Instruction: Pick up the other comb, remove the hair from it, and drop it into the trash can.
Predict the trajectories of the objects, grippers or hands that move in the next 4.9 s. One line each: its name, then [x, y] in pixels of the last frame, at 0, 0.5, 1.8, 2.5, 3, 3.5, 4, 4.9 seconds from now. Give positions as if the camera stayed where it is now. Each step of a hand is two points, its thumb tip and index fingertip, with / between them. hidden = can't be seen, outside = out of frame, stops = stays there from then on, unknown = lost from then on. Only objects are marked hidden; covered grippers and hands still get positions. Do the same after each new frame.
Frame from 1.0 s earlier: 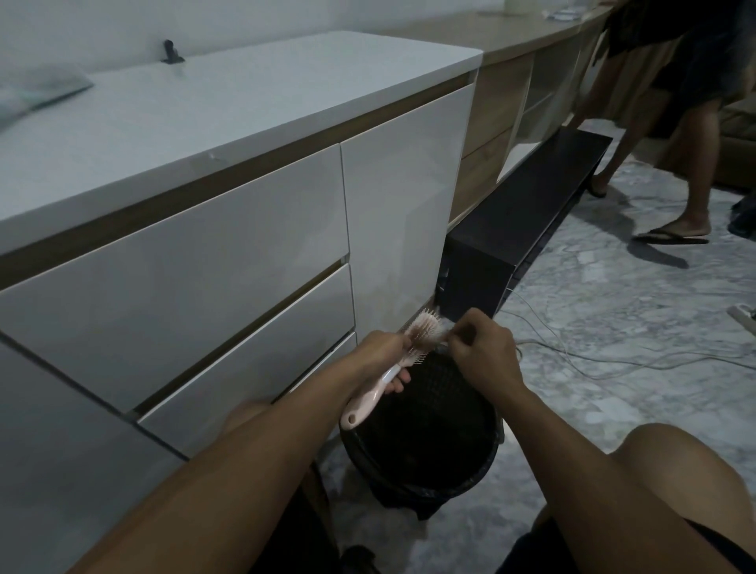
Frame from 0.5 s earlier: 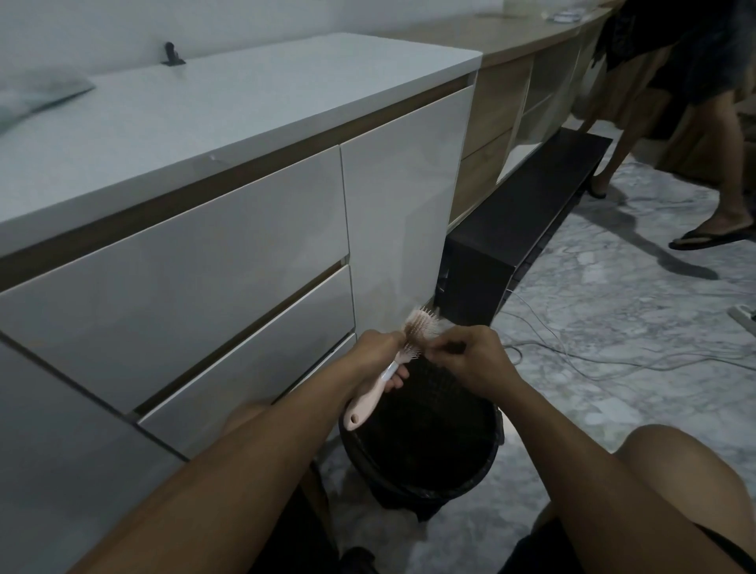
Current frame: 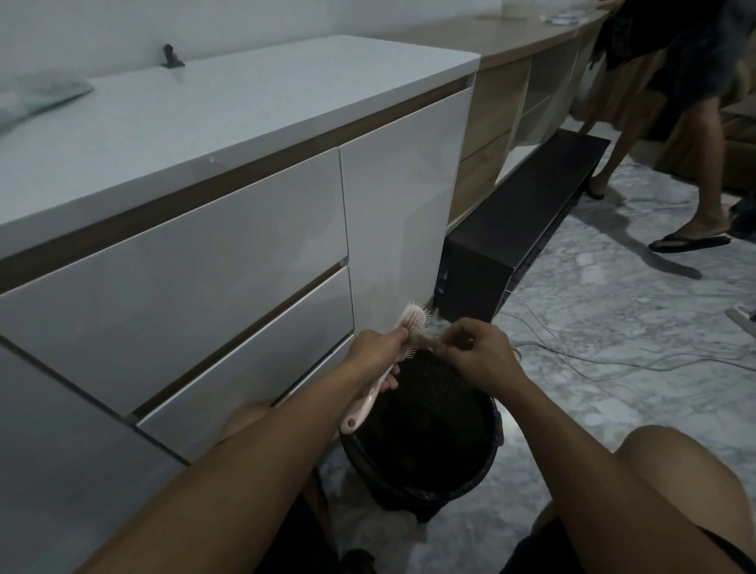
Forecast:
left hand: [403, 331]/[400, 358] [407, 330]/[402, 352] [409, 351]/[405, 358] [398, 355]/[395, 362] [396, 342]/[395, 349] [399, 342]/[398, 347] [396, 354]/[392, 350] [397, 367]/[398, 361]
right hand: [439, 349]/[440, 340] [433, 346]/[432, 342] [431, 350]/[425, 339] [430, 354]/[423, 343] [444, 360]/[437, 355] [435, 357]/[435, 352] [443, 351]/[435, 345] [435, 347]/[428, 339]

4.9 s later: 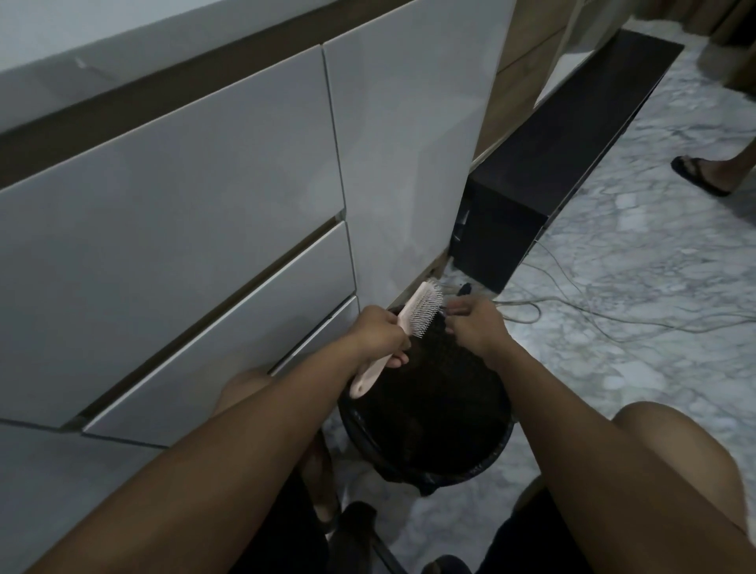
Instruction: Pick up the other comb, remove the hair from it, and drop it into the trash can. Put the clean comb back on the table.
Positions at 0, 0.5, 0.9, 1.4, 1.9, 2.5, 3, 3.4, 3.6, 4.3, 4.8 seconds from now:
pink hairbrush: [398, 337] [394, 330] [364, 320] [376, 326] [390, 324] [357, 228] outside outside outside outside outside
left hand: [404, 347]/[406, 338] [403, 339]/[405, 331] [370, 326]/[371, 321] [383, 335]/[384, 327] [399, 334]/[398, 324] [363, 256]/[355, 229] [138, 24]/outside outside outside outside outside
right hand: [451, 322]/[443, 310] [436, 324]/[429, 312] [458, 307]/[449, 313] [453, 314]/[454, 303] [435, 282]/[439, 270] [439, 176]/[444, 182] outside outside outside outside outside

